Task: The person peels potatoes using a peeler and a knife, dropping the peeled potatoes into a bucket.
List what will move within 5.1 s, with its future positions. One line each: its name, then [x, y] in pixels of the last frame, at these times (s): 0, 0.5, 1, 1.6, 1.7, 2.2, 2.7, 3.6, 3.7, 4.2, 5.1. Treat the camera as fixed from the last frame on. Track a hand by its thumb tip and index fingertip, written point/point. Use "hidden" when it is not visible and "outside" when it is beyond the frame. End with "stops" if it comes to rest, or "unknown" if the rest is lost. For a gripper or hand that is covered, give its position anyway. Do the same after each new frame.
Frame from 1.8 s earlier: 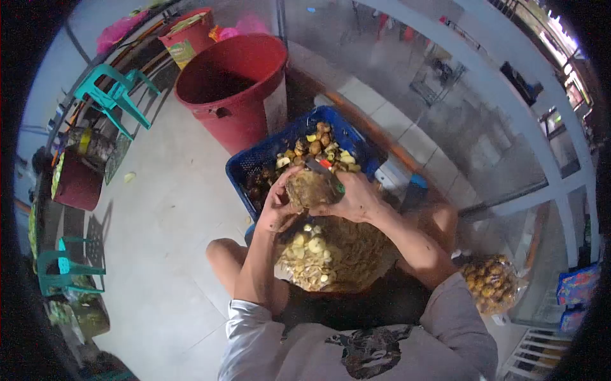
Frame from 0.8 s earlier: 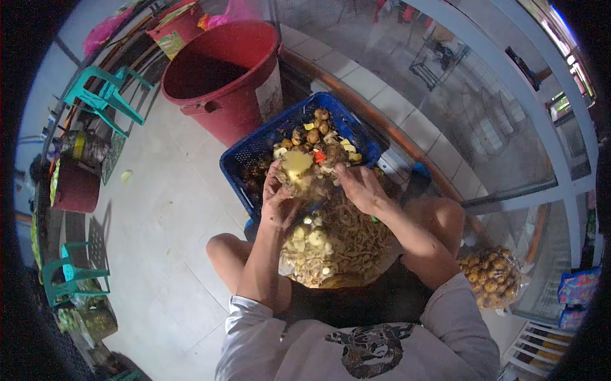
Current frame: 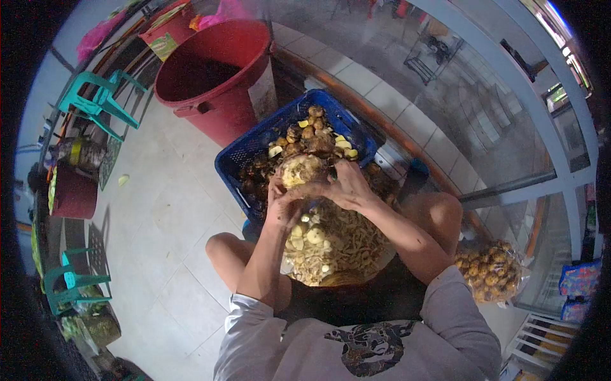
dirty blemished potato: [303, 173] [301, 167] [287, 166] [303, 178] [302, 177] [303, 173] [310, 177] [305, 178] [304, 177] [302, 173] [300, 173]
left hand: [302, 192]/[294, 164] [309, 181]/[293, 152] [285, 176]/[284, 152] [303, 199]/[296, 158] [304, 198]/[295, 157] [306, 189]/[294, 156] [313, 199]/[299, 160] [314, 198]/[298, 161] [315, 197]/[298, 160] [308, 192]/[295, 157] [313, 191]/[291, 158]
right hand: [305, 189]/[314, 163] [304, 182]/[324, 178] [311, 171]/[323, 163] [305, 202]/[320, 167] [305, 201]/[324, 172] [309, 193]/[325, 168] [312, 203]/[333, 174] [311, 202]/[330, 171] [311, 199]/[334, 176] [312, 190]/[330, 167] [310, 193]/[335, 178]

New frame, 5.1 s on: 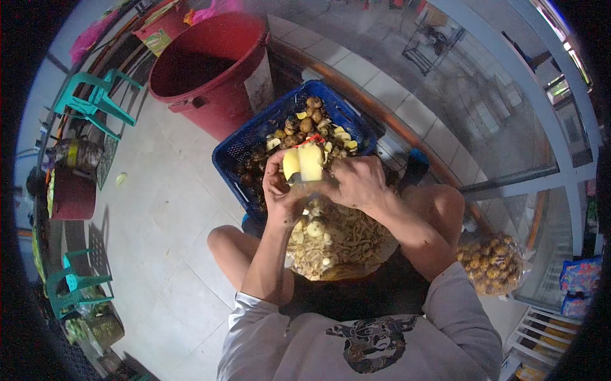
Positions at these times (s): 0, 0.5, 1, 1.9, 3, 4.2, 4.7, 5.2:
dirty blemished potato: [298, 166] [307, 173] [304, 168] [306, 166] [307, 174] [310, 177] [303, 160] [311, 175]
green-handled knife: [326, 179] [333, 164] [331, 165] [332, 165] [332, 166] [333, 166] [330, 169] [335, 164]
left hand: [312, 185]/[288, 151] [312, 194]/[297, 154] [311, 188]/[293, 151] [306, 189]/[295, 152] [307, 197]/[301, 156] [313, 200]/[301, 158] [300, 182]/[298, 145] [300, 187]/[307, 158]
right hand: [309, 187]/[335, 171] [311, 201]/[331, 163] [308, 193]/[333, 167] [314, 190]/[336, 165] [313, 202]/[331, 163] [311, 202]/[330, 166] [311, 182]/[329, 166] [309, 200]/[332, 165]

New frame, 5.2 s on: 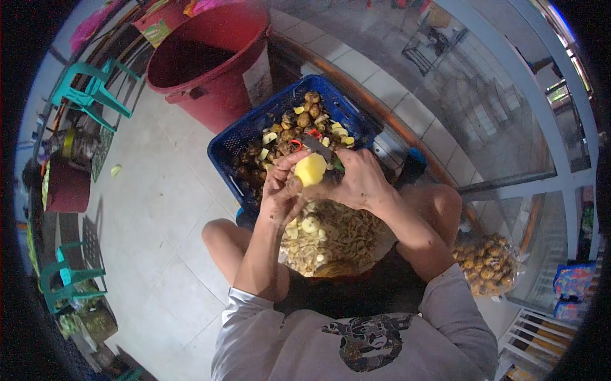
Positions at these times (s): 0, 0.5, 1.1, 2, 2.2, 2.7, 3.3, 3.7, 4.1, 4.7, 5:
dirty blemished potato: [310, 170] [307, 169] [289, 157] [303, 167] [306, 169] [301, 163] [302, 162] [208, 44] hidden hidden hidden
green-handled knife: [334, 159] [328, 175] [331, 156] [333, 159] [331, 160] [326, 154] [344, 153] [339, 127] [323, 127] [317, 107] [360, 97]
orange peeler: [305, 137] [305, 137] [305, 137] [305, 137] [305, 137] [305, 137] [305, 137] [305, 137] [305, 137] [305, 123] [346, 114]
left hand: [298, 181]/[305, 152] [299, 182]/[300, 151] [266, 160]/[291, 142] [299, 186]/[299, 150] [304, 190]/[300, 153] [315, 182]/[294, 147] [308, 169]/[303, 156] [205, 93]/[211, 90] [273, 172]/[269, 167] [304, 166]/[281, 151] [324, 162]/[308, 146]
right hand: [307, 195]/[331, 159] [306, 190]/[334, 175] [331, 156]/[330, 168] [306, 184]/[326, 154] [305, 188]/[328, 156] [324, 158]/[327, 161] [348, 136]/[349, 163] [331, 128]/[343, 128] [321, 134]/[326, 128] [313, 119]/[320, 112] [356, 109]/[360, 95]

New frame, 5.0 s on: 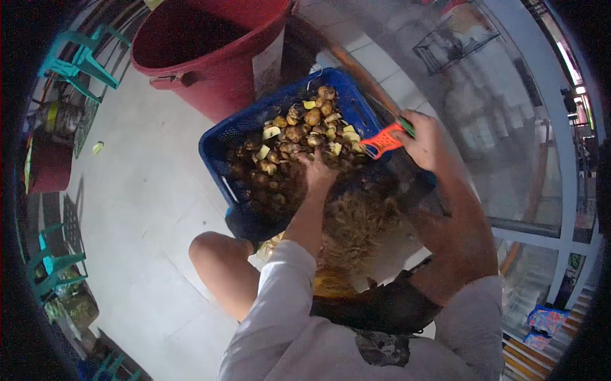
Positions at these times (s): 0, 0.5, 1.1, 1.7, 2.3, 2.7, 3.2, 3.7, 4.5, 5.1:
green-handled knife: [401, 121] [463, 169] [444, 166] [426, 163] [415, 200] [384, 222] [391, 202] [380, 224] [396, 206] [426, 181]
orange peeler: [384, 142] [435, 182] [415, 180] [400, 180] [400, 232] [373, 245] [386, 228] [368, 245] [380, 233] [393, 209]
large smooth potato: hidden hidden hidden hidden [333, 170] [355, 211] [367, 227] [359, 225] [349, 222] [344, 217]
left hand: [332, 171]/[316, 149] [368, 151]/[355, 127] [269, 171]/[260, 161] [259, 174]/[259, 171] [310, 154]/[333, 153] [353, 225]/[353, 195] [366, 243]/[361, 205] [361, 247]/[358, 199] [325, 234]/[347, 198] [347, 234]/[338, 193]
right hand: [394, 136]/[400, 118] [453, 174]/[461, 170] [440, 172]/[446, 162] [422, 168]/[424, 152] [408, 219]/[417, 187] [382, 237]/[388, 212] [393, 214]/[394, 203] [375, 236]/[382, 217] [384, 226]/[398, 211] [399, 194]/[406, 184]

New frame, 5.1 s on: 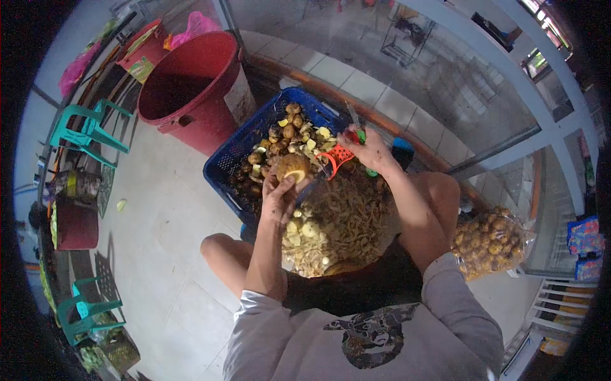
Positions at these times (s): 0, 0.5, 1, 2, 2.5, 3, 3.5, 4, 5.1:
green-handled knife: [359, 130] [329, 134] [330, 122] [328, 129] [338, 118] [349, 115] [340, 121] [335, 127] [331, 130]
orange peeler: [336, 158] [326, 166] [325, 155] [321, 165] [329, 153] [336, 144] [321, 156] [319, 164] [318, 169]
large smooth potato: [292, 170] [312, 187] [306, 186] [301, 178] [306, 183] [298, 185] [294, 180] [295, 179] [306, 181]
left hand: [293, 177]/[287, 157] [312, 196]/[307, 172] [297, 201]/[299, 172] [301, 195]/[297, 166] [303, 199]/[298, 166] [298, 199]/[291, 165] [298, 192]/[291, 165] [296, 191]/[290, 163] [304, 197]/[300, 166]
right hand: [336, 145]/[347, 140] [322, 139]/[332, 135] [323, 129]/[332, 125] [318, 133]/[335, 135] [326, 129]/[340, 126] [334, 123]/[345, 126] [326, 129]/[341, 136] [322, 130]/[335, 131] [319, 133]/[336, 135]

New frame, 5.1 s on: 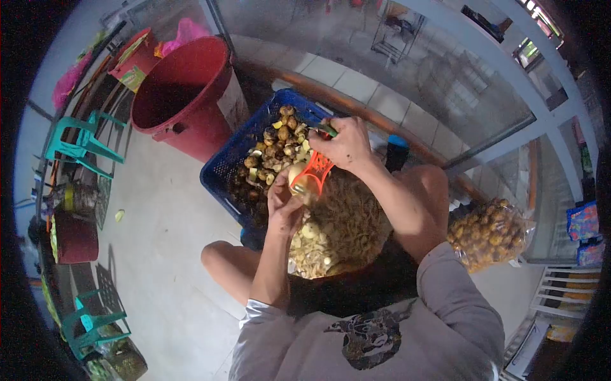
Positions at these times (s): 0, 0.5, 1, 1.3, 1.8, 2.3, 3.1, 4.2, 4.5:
green-handled knife: [327, 130] [340, 115] [337, 120] [344, 116] [330, 129] [345, 117] [344, 118] [339, 120] [346, 114]
orange peeler: [315, 170] [329, 150] [325, 157] [330, 150] [320, 175] [333, 149] [331, 153] [328, 157] [333, 149]
left hand: [303, 198]/[298, 167] [297, 207]/[299, 174] [299, 199]/[291, 163] [298, 199]/[290, 167] [302, 198]/[291, 169] [292, 204]/[292, 170] stops
right hand: [315, 134]/[332, 134] [324, 126]/[337, 127] [321, 130]/[335, 131] [325, 126]/[338, 129] [319, 135]/[335, 134] [329, 126]/[339, 128] [324, 129]/[338, 130] [320, 131]/[340, 133] [325, 125]/[339, 129]

